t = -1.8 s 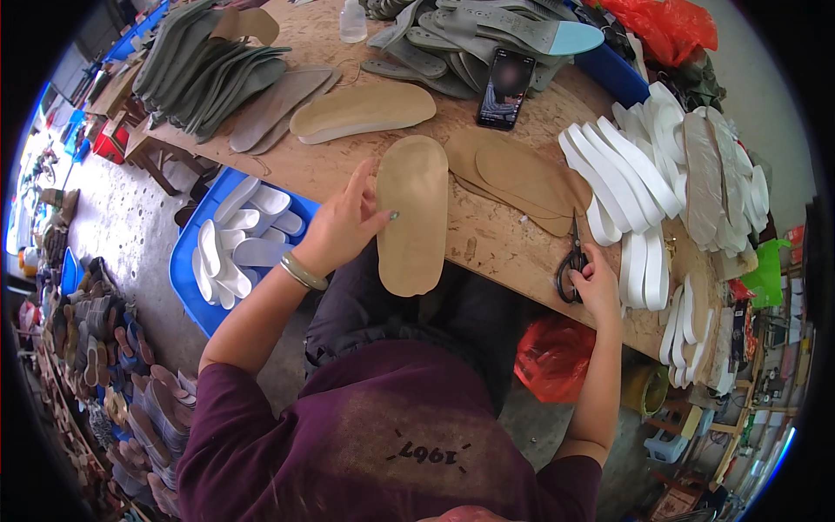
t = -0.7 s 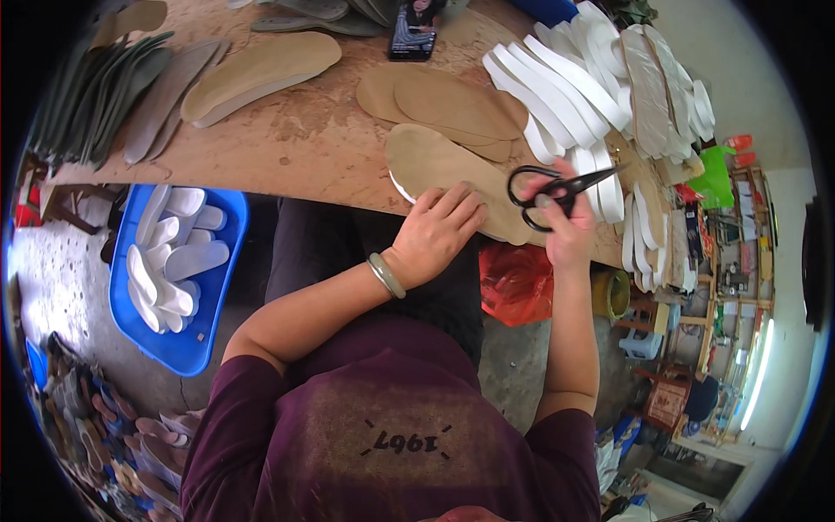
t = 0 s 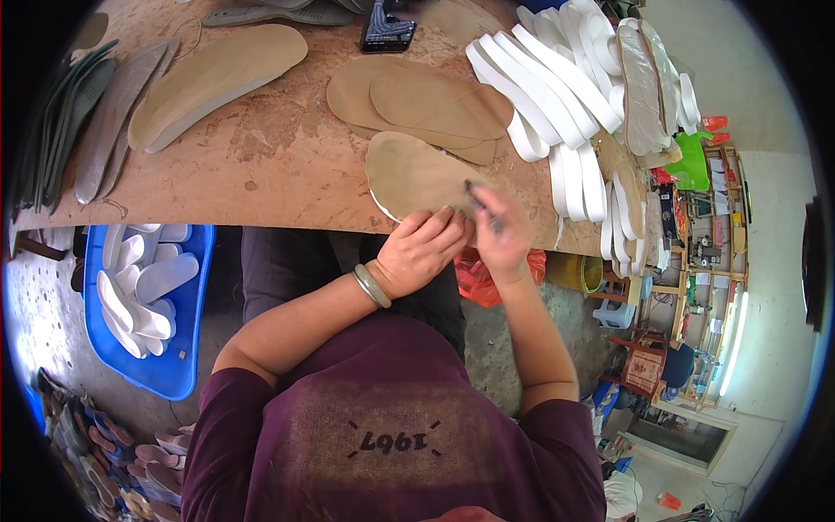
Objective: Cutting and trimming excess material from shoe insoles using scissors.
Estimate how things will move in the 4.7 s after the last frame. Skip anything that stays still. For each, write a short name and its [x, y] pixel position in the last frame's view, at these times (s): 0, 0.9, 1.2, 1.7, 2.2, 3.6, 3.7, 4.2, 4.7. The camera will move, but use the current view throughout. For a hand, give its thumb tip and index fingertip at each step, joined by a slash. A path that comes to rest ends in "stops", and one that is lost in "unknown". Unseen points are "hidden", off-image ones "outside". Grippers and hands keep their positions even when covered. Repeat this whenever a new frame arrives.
black scissors: [484, 209] [524, 180] [463, 208] [464, 185] [448, 164] [428, 179] [429, 160] [463, 153] [457, 126]
right hand: [478, 208]/[476, 187] [512, 174]/[511, 151] [468, 194]/[451, 174] [452, 188]/[443, 166] [449, 177]/[433, 160] [435, 181]/[411, 162] [432, 164]/[414, 144] [445, 155]/[438, 139] [436, 131]/[434, 115]

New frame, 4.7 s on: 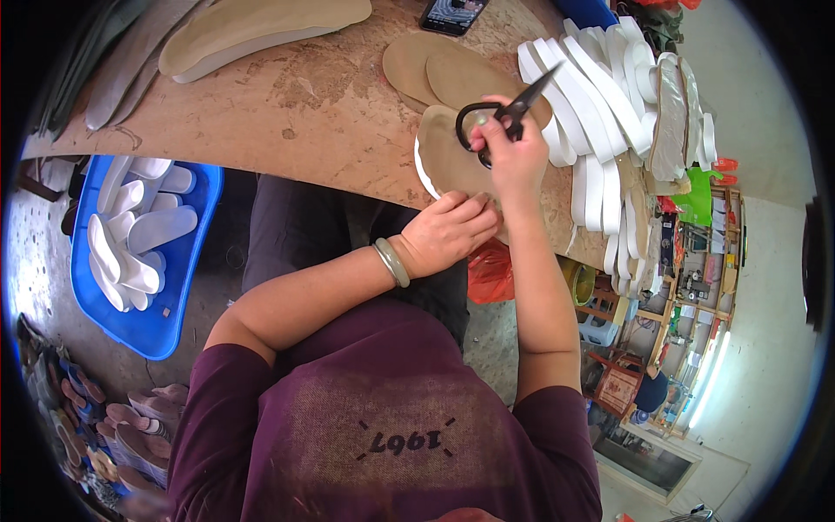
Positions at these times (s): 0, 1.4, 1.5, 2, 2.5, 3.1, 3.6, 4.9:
tan-covered white insole: [471, 175] [474, 178] [471, 176] [475, 177] [464, 193] [453, 194] [453, 195] [454, 205]
black scissors: [505, 117] [493, 125] [461, 132] [512, 117] [568, 144] [483, 135] [464, 136] [547, 99]
left hand: [475, 235]/[492, 217] [472, 234]/[493, 219] [472, 236]/[493, 221] [473, 233]/[493, 217] [472, 263]/[453, 227] [464, 249]/[467, 189] [463, 253]/[467, 193] [455, 254]/[465, 201]
right hand: [484, 118]/[484, 102] [486, 122]/[483, 107] [462, 125]/[457, 108] [495, 117]/[493, 97] [559, 138]/[566, 122] [462, 148]/[453, 128] [461, 132]/[451, 115] [516, 93]/[518, 75]

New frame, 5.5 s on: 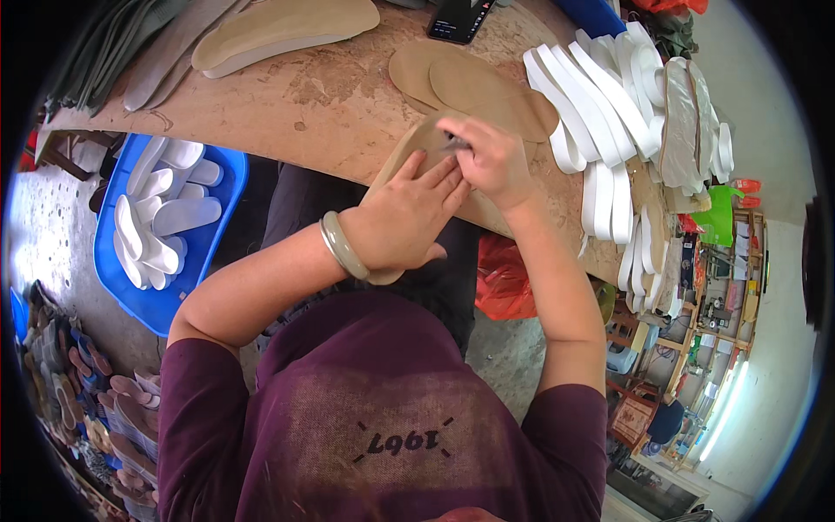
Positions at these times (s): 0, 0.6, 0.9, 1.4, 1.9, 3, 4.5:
tan-covered white insole: [414, 193] [390, 168] [383, 174] [391, 165] [391, 168] [404, 152] [403, 146]
black scissors: [455, 142] [457, 180] [457, 154] [459, 176] [517, 112] [528, 127] [526, 131]
left hand: [438, 248]/[464, 179] [445, 242]/[454, 189] [436, 229]/[452, 185] stops
right hand: [458, 147]/[446, 126] [463, 172]/[445, 157] [460, 152]/[439, 128] [465, 162]/[457, 141] [491, 105]/[487, 94] [500, 118]/[502, 104] [500, 126]/[501, 113]

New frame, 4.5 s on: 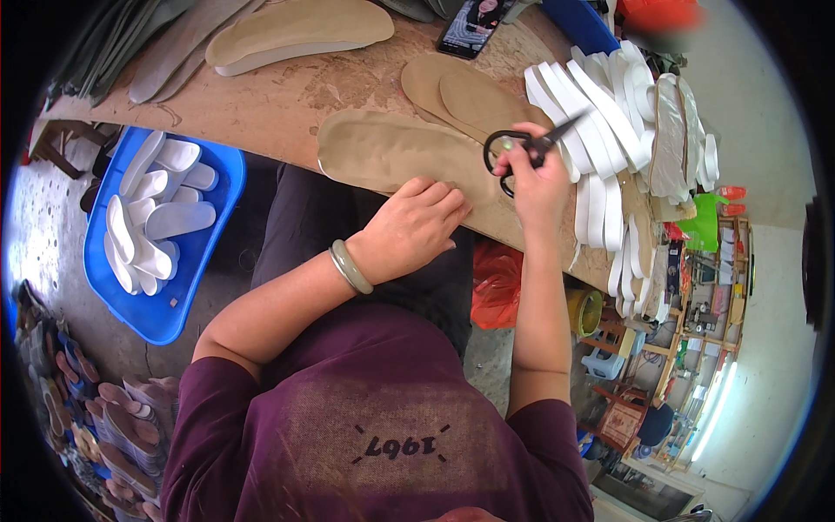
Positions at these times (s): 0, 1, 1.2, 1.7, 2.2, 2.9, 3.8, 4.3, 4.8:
black scissors: [535, 147] [508, 196] [479, 182] [504, 153] [462, 160] [490, 124] [468, 146] [468, 104] [416, 78]
left hand: [447, 246]/[469, 204] [453, 247]/[470, 205] [452, 236]/[470, 200] [451, 232]/[468, 204] [451, 233]/[469, 209] [451, 228]/[471, 205] stops
right hand: [511, 142]/[511, 129] [484, 192]/[481, 173] [474, 186]/[466, 162] [473, 153]/[477, 131] [456, 163]/[447, 142] [456, 134]/[455, 112] [447, 148]/[436, 127] [438, 111]/[435, 92] [405, 101]/[402, 87]

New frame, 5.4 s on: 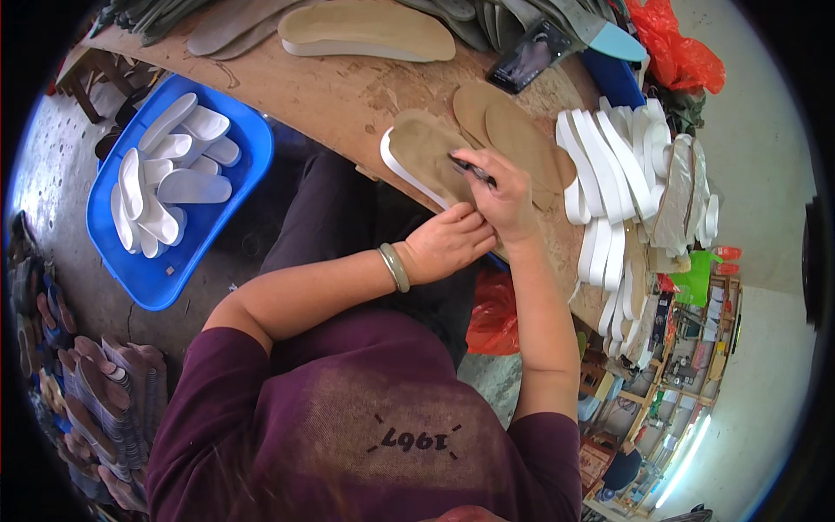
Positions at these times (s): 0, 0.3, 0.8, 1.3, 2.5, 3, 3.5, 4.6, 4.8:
tan-covered white insole: [451, 174] [453, 174] [458, 190] [463, 208] [447, 218] [430, 196] stops
black scissors: [475, 171] [541, 141] [553, 169] [538, 178] [535, 162] [555, 223] [545, 230] [485, 209] [470, 211]
left hand: [468, 251]/[486, 236] [473, 249]/[482, 232] [486, 257]/[477, 220] [481, 283]/[487, 222] [461, 304]/[464, 238] [426, 247]/[463, 221] [450, 236]/[471, 210] [448, 238]/[468, 215] [446, 243]/[467, 223]
right hand: [463, 167]/[454, 153] [508, 133]/[511, 117] [539, 165]/[544, 148] [520, 176]/[528, 161] [515, 160]/[524, 147] [539, 215]/[549, 203] [521, 226]/[525, 218] [490, 207]/[490, 191] [473, 212]/[469, 195]

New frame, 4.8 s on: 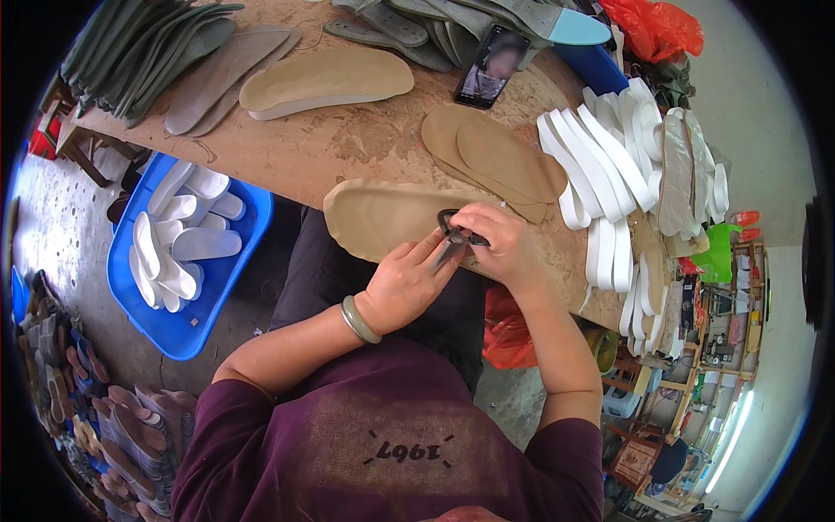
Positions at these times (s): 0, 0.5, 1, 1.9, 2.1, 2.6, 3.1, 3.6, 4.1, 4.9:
black scissors: [458, 238] [528, 189] [550, 216] [555, 241] [558, 246] [559, 251] [560, 252] [563, 257] [556, 259] [556, 249]
left hand: [439, 272]/[457, 249] [439, 266]/[458, 238] [400, 262]/[398, 215] [388, 264]/[376, 209] [386, 264]/[375, 211] [386, 263]/[374, 211] [385, 263]/[374, 210] [386, 255]/[369, 193] [382, 260]/[378, 203] [371, 263]/[376, 219]
right hand: [463, 238]/[454, 222] [499, 189]/[500, 184] [525, 212]/[528, 203] [531, 234]/[531, 231] [532, 238]/[533, 235] [534, 242]/[534, 240] [535, 244]/[535, 241] [537, 249]/[537, 245] [533, 252]/[533, 248] [528, 242]/[526, 237]

